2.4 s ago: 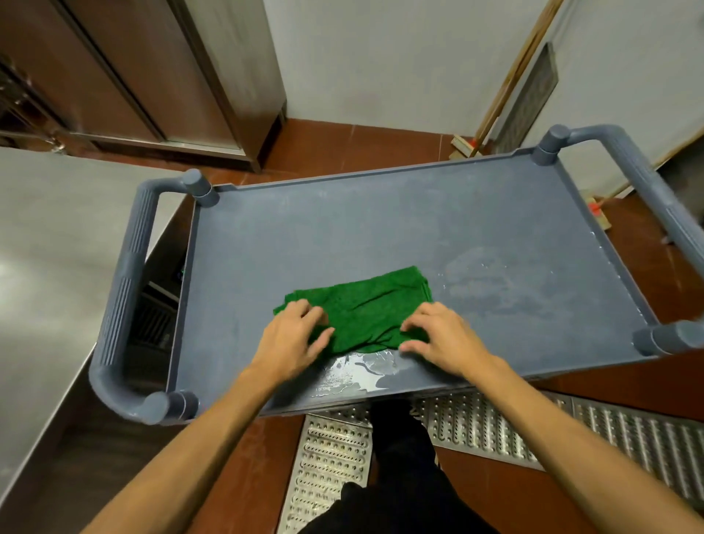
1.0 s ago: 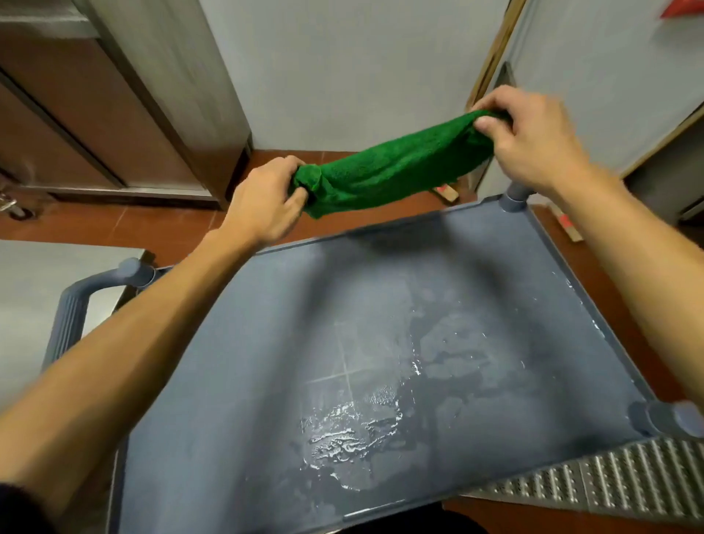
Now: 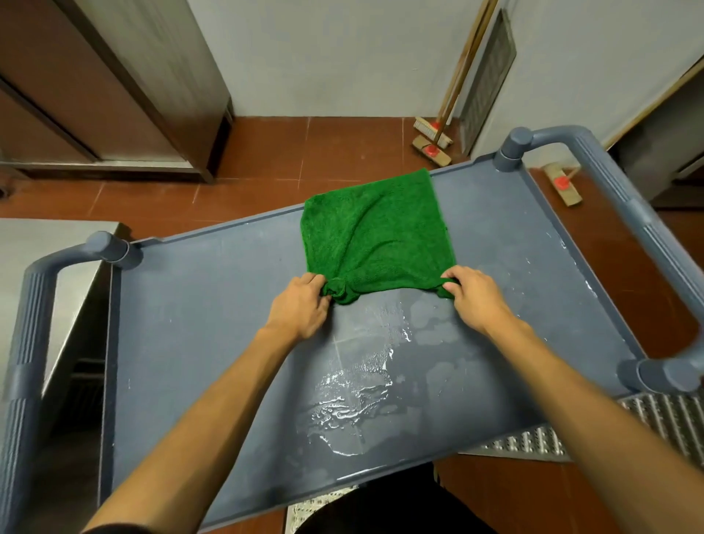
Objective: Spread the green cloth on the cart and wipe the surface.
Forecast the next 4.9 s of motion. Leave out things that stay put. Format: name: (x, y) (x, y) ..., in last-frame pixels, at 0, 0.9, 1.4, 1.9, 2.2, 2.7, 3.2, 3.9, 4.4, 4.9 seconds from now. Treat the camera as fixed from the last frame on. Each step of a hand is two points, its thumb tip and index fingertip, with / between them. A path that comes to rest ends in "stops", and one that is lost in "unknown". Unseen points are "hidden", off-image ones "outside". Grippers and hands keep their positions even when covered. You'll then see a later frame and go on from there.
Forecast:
green cloth: (376, 238) (379, 284) (383, 321) (380, 363) (374, 383) (355, 407) (319, 431) (236, 477) (195, 505) outside
left hand: (325, 295)/(320, 293) (322, 350)/(317, 348) (322, 391)/(317, 387) (311, 443)/(311, 430) (298, 468)/(301, 449) (263, 500)/(269, 480) outside/(217, 508) outside outside outside
right hand: (450, 283)/(446, 278) (455, 336)/(451, 330) (461, 375)/(458, 366) (462, 412)/(451, 397) (453, 427)/(439, 411) (427, 443)/(412, 428) (378, 455)/(365, 441) (307, 472)/(289, 462) (262, 486)/(248, 475) (254, 494)/(274, 496)

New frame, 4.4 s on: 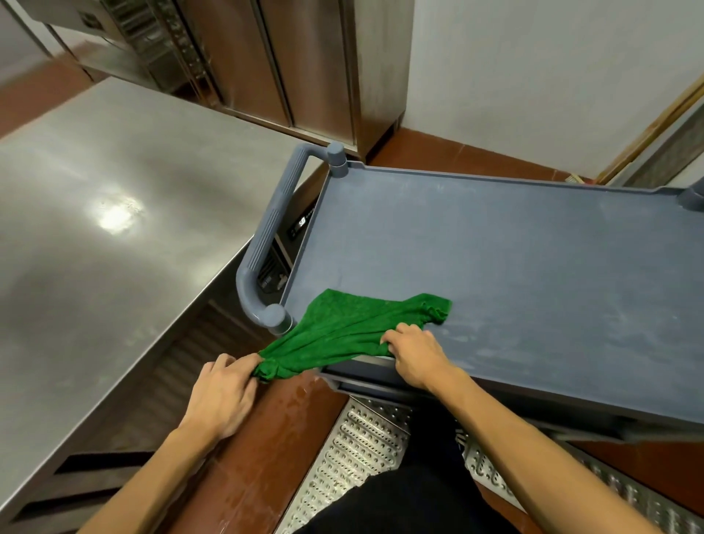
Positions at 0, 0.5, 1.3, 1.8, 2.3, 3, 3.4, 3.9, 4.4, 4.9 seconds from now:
green cloth: (350, 328) (361, 331) (545, 295) (688, 202) outside (624, 235) (627, 255) (632, 287) (634, 317) (640, 346)
left hand: (253, 379)/(262, 367) (276, 346)/(285, 347) (488, 266)/(483, 241) (599, 174)/(591, 160) (610, 149)/(633, 124) (557, 269)/(560, 262) (557, 288)/(564, 282) (553, 316)/(563, 308) (543, 345)/(555, 333) (541, 369)/(552, 354)
right hand: (395, 344)/(382, 336) (421, 316)/(430, 328) (636, 271)/(654, 246) outside outside (697, 301)/(683, 287) outside/(693, 315) outside/(703, 350) outside outside

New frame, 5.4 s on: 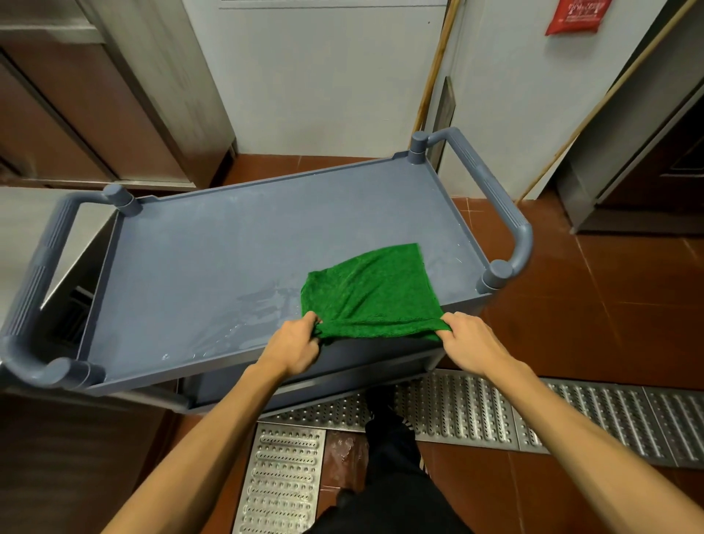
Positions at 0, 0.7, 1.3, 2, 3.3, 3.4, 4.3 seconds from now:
green cloth: (374, 295) (336, 319) (332, 301) (344, 287) (389, 187) (390, 187) (397, 220)
left hand: (311, 337)/(314, 325) (266, 331)/(253, 345) (275, 288)/(273, 281) (300, 305)/(302, 291) (366, 214)/(370, 198) (366, 215)/(371, 198) (372, 245)/(376, 229)
right hand: (439, 329)/(442, 331) (400, 312)/(399, 314) (394, 268)/(386, 257) (392, 278)/(386, 276) (438, 220)/(423, 194) (441, 218)/(424, 194) (444, 260)/(433, 233)

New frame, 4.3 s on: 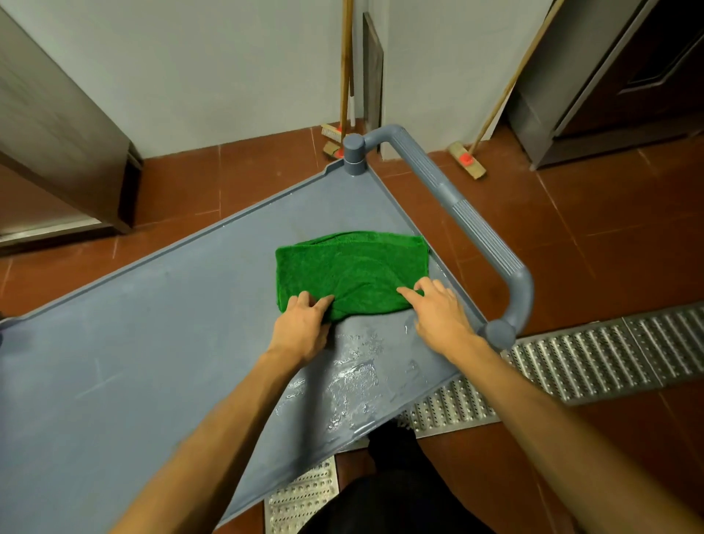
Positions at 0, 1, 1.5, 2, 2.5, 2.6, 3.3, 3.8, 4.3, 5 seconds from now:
green cloth: (352, 274) (349, 356) (311, 392) (253, 433) (199, 465) (187, 471) (119, 516) outside outside outside
left hand: (328, 321)/(328, 291) (306, 413)/(314, 374) (253, 461)/(272, 416) (191, 516)/(210, 463) outside/(154, 505) outside/(140, 513) outside outside outside outside
right hand: (422, 314)/(401, 280) (403, 391)/(395, 366) (363, 419)/(354, 390) (308, 444)/(296, 409) (255, 461)/(237, 427) (243, 466)/(223, 432) (178, 504)/(157, 475) outside/(98, 531) outside outside

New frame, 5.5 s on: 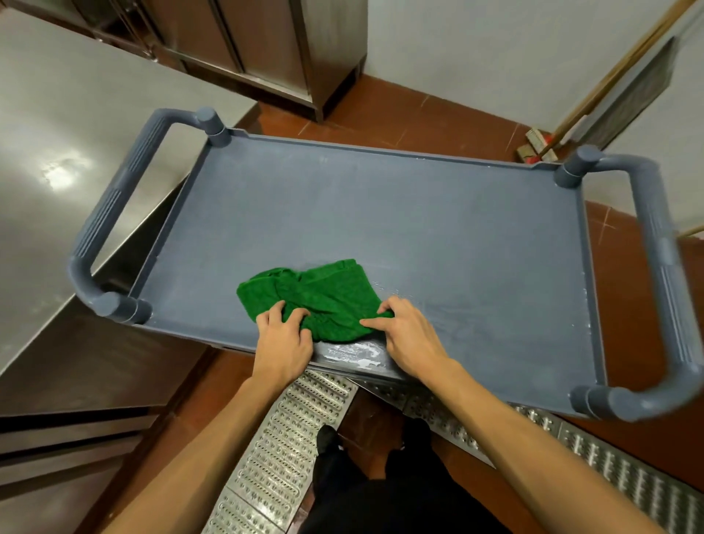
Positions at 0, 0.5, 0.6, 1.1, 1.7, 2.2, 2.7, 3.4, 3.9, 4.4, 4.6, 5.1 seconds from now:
green cloth: (317, 299) (399, 307) (414, 308) (487, 318) (555, 331) (553, 328) (529, 331) (470, 338) (401, 330) (317, 315) (297, 312) (284, 312)
left hand: (302, 325)/(302, 313) (384, 328)/(381, 315) (398, 328)/(398, 315) (474, 335)/(465, 323) (548, 352)/(546, 348) (517, 366)/(525, 326) (361, 343)/(344, 294) (273, 348)/(262, 292) (236, 357)/(249, 294) (233, 357)/(239, 279) (227, 354)/(231, 281) (199, 348)/(217, 278)
right hand: (388, 328)/(361, 317) (474, 351)/(444, 334) (489, 360)/(460, 341) (548, 389)/(527, 363) (559, 393)/(569, 359) (523, 356)/(570, 321) (525, 350)/(544, 325) (464, 373)/(464, 338) (398, 371)/(395, 335) (315, 354)/(312, 322) (298, 350)/(294, 319) (285, 349)/(280, 318)

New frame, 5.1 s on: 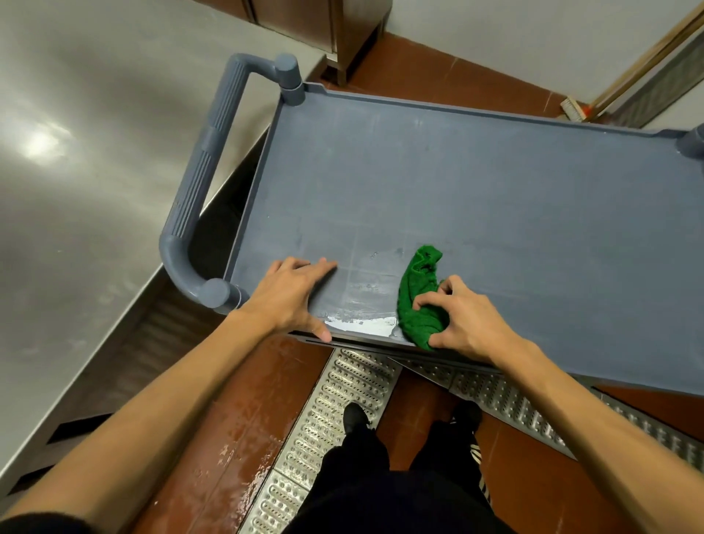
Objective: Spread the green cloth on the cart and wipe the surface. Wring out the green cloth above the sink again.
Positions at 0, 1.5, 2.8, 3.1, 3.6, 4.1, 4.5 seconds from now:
green cloth: (420, 299) (297, 339) outside hidden hidden hidden hidden
left hand: (335, 342)/(334, 261) (256, 351)/(283, 308) unknown
right hand: (429, 341)/(414, 306) (303, 330)/(280, 313) outside unknown

